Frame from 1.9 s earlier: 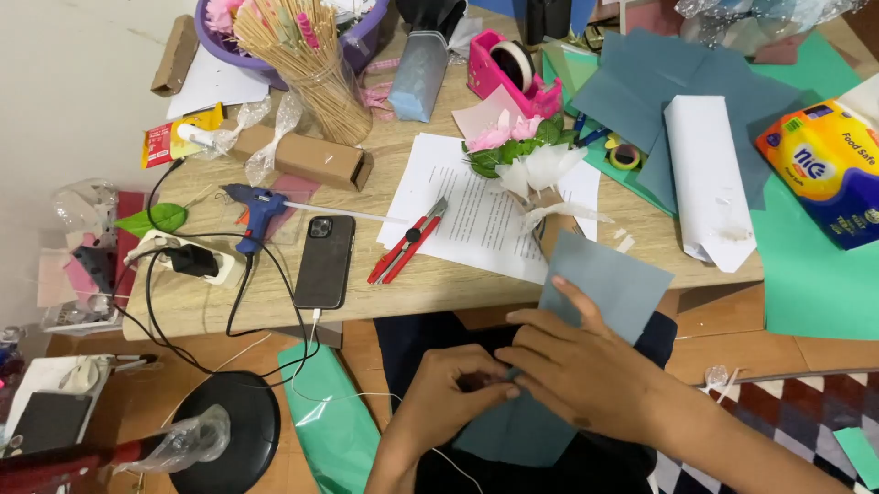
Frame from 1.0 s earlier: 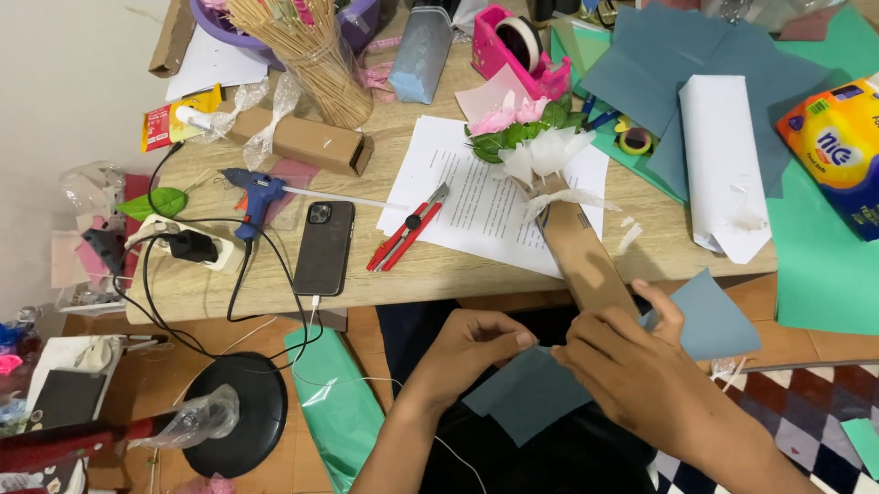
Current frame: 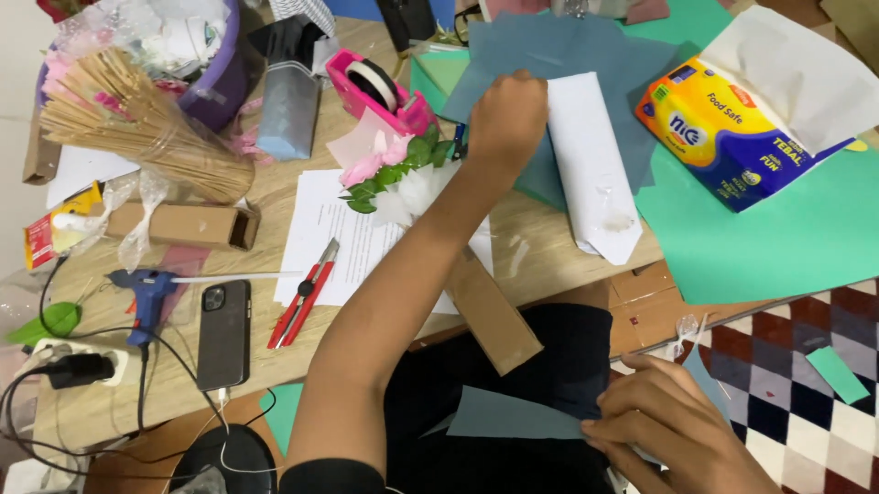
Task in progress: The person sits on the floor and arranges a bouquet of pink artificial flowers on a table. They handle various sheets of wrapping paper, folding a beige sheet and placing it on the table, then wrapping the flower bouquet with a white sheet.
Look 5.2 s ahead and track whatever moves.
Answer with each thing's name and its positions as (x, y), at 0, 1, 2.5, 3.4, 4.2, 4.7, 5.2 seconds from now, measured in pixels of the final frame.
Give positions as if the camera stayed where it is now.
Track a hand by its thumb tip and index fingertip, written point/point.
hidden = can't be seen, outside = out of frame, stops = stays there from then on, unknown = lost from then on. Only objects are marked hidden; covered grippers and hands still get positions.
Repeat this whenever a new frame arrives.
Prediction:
pink flower bouquet with cardboard stem: (419, 209) (419, 209) (419, 209) (419, 209) (372, 269) (334, 288) (341, 239)
blue-grey wrapping sheet: (570, 419) (583, 399) (576, 109) (557, 93) stops
white folded paper roll: (592, 165) (592, 165) (688, 129) (599, 137) (614, 139) stops
sheer white dotted ribbon bow: (434, 242) (434, 242) (434, 242) (434, 242) (434, 242) (380, 375) (461, 336)
left hand: (521, 108)/(523, 117) (603, 390)/(542, 368) (507, 117)/(522, 86) (452, 239)/(449, 236) (393, 353)/(396, 328) (368, 379)/(354, 352) (343, 306)/(309, 281)
right hand: (590, 441)/(593, 435) (598, 369)/(591, 343) (665, 214)/(714, 164) (595, 198)/(624, 168) (417, 368)/(424, 344) (377, 371)/(368, 369) (442, 361)/(432, 353)

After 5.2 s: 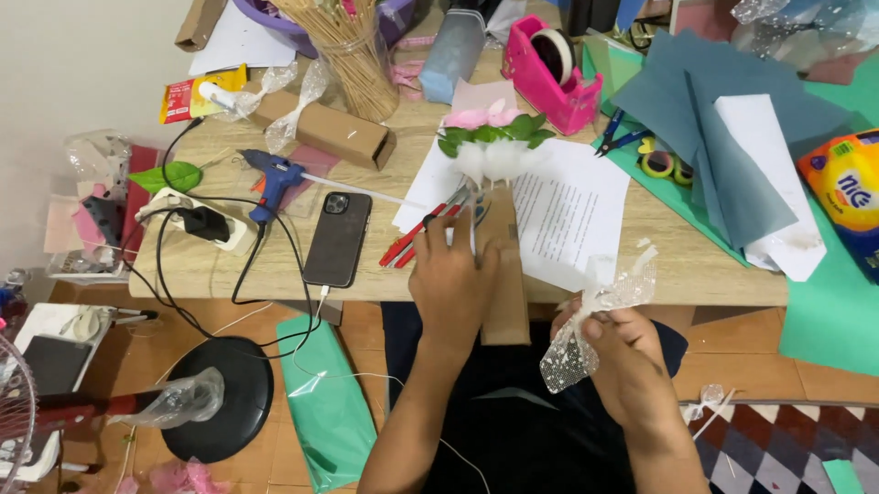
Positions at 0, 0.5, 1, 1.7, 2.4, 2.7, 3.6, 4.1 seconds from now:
sheer white dotted ribbon bow: (593, 309) (565, 322) (659, 266) (616, 134) (581, 27) stops
left hand: (490, 245)/(469, 211) (564, 309)/(552, 320) (564, 344)/(556, 337) (480, 271)/(480, 266) (411, 209)/(413, 202) (417, 213)/(416, 206) (412, 212)/(414, 207) (404, 207)/(405, 202)
right hand: (587, 322)/(571, 314) (572, 326)/(565, 307) (667, 249)/(664, 254) (557, 183)/(538, 161) (475, 109)/(473, 107) (388, 80)/(394, 91) (323, 110)/(323, 115) (299, 103)/(294, 85)

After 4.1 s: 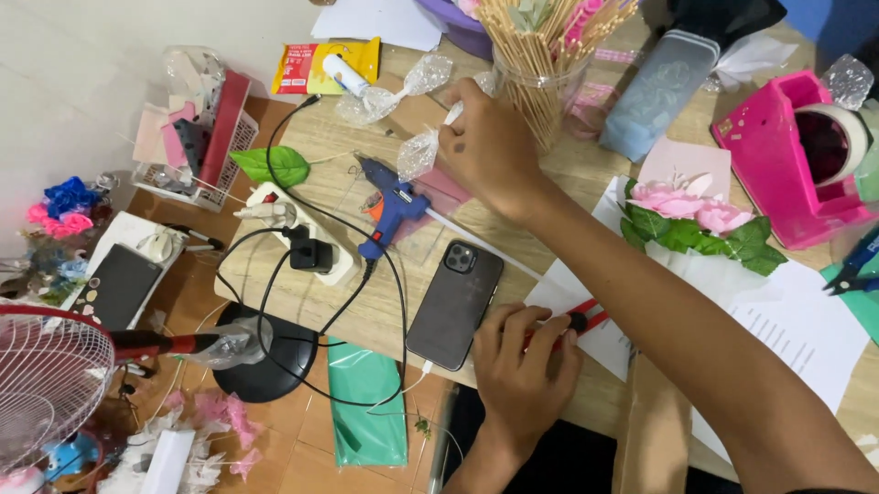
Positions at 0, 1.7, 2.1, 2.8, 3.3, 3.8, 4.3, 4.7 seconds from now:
pink flower bouquet with cardboard stem: (694, 281) (694, 281) (694, 281) (831, 398) (718, 453) outside (716, 451) (710, 471)
left hand: (563, 327)/(567, 322) (605, 336)/(587, 312) (653, 368)/(646, 352) (741, 444)/(729, 408) outside outside outside/(704, 475) outside/(713, 486)
right hand: (443, 130)/(444, 105) (826, 441)/(819, 396) (729, 427)/(726, 399) (740, 448)/(748, 414) outside/(875, 467) outside outside outside

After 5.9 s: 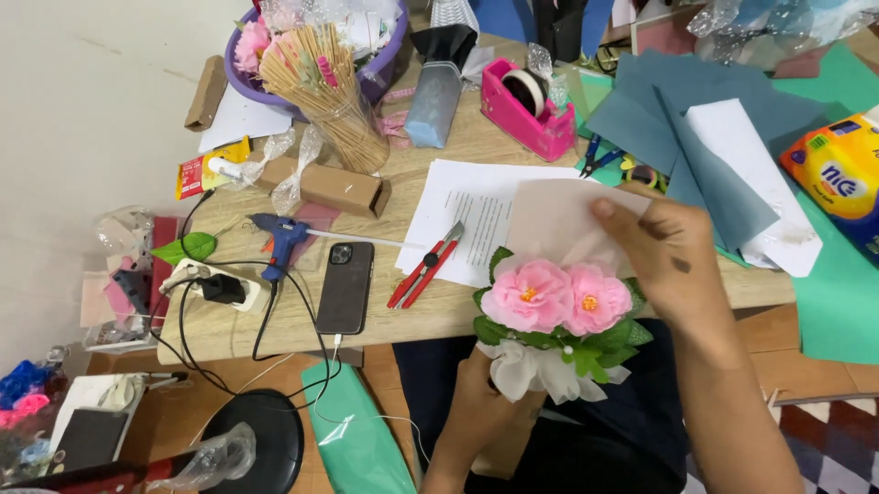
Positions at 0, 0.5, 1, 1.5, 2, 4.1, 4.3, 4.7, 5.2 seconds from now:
pink flower bouquet with cardboard stem: (549, 336) (503, 249) (519, 222) (520, 211) (512, 201) (525, 167) (525, 167) (520, 222) (485, 228)
frosted translucent wrapping sheet: hidden hidden hidden hidden (580, 25) hidden hidden (710, 45) outside
small green wrapping sheet: hidden hidden (587, 92) (587, 92) (584, 56) (585, 128) stops
left hand: (549, 380)/(527, 349) (490, 268)/(466, 234) (510, 247)/(488, 204) (499, 248)/(490, 225) (502, 242)/(491, 219) (512, 191)/(517, 178) (488, 181)/(494, 171) (540, 255)/(477, 210) (505, 265)/(449, 210)
right hand: (599, 204)/(625, 254) (706, 191)/(668, 223) (644, 179)/(648, 160) (615, 54)/(597, 50) (582, 28)/(589, 30) unknown

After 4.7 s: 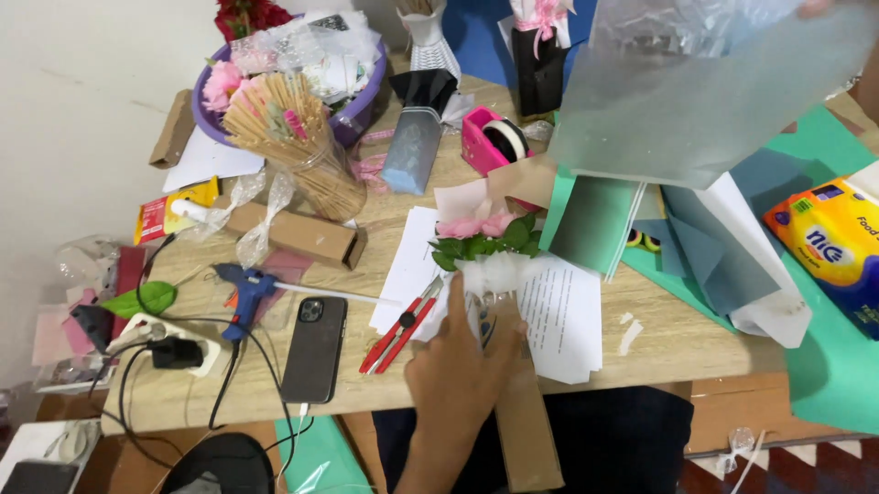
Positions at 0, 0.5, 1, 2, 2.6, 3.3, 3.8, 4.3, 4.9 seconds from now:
pink flower bouquet with cardboard stem: (497, 291) (461, 294) (470, 279) (471, 269) (449, 249) stops
blue-grey wrapping sheet: (714, 247) (714, 247) (714, 247) (714, 247) (714, 247) (714, 247) (714, 247) (686, 171) (650, 196)
frosted translucent wrapping sheet: (680, 103) (662, 51) (625, 81) (672, 103) stops
dark gradient sheet with white stripes: (599, 224) (599, 224) (599, 224) (599, 224) (599, 224) (639, 227) (658, 263) hidden hidden
small green wrapping sheet: (556, 206) (556, 206) (556, 206) (556, 206) (556, 206) (556, 206) (610, 128) hidden hidden
narrow beige translucent sheet: (522, 181) (522, 181) (522, 181) (522, 181) (522, 181) (522, 181) (646, 146) (706, 124) (682, 138)
left hand: (518, 326)/(452, 273) (483, 332)/(423, 274) (487, 311)/(452, 269) (472, 307)/(467, 305) (615, 255)/(615, 239) (591, 243)/(593, 226) (586, 208)/(588, 198) (594, 226)/(613, 216) (626, 237)/(629, 212)
right hand: (797, 9)/(790, 27) (868, 5)/(874, 31) (661, 110)/(648, 78) (708, 218)/(708, 175) (738, 140)/(782, 111) (660, 235)/(666, 194) (645, 209)/(635, 174) (746, 183)/(729, 115) (665, 220)/(673, 189)

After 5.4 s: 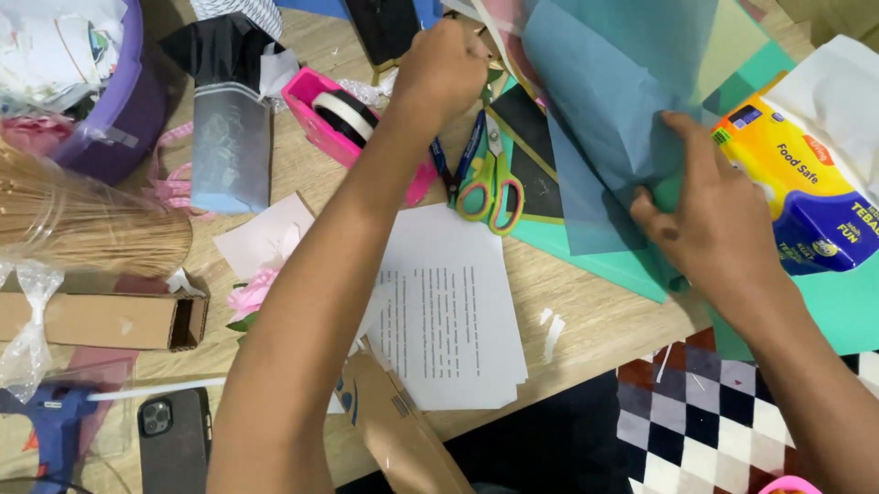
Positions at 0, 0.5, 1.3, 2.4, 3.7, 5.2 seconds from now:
pink flower bouquet with cardboard stem: (360, 350) (360, 350) (360, 350) (360, 350) (360, 350) (350, 328)
blue-grey wrapping sheet: (604, 103) (597, 94) (575, 119) (673, 123) stops
small green wrapping sheet: (668, 192) (680, 191) (630, 217) (444, 121) stops
narrow beige translucent sheet: (728, 48) (734, 47) (673, 74) (571, 156) stops
large beige sheet with gold border: (497, 27) (486, 1) (417, 64) outside outside outside
left hand: (462, 73)/(457, 64) (497, 25)/(487, 18) outside/(270, 7) unknown
right hand: (640, 197)/(666, 122) (650, 194)/(683, 115) (599, 213)/(617, 150) (519, 266)/(497, 243) outside (342, 454)/(389, 382)

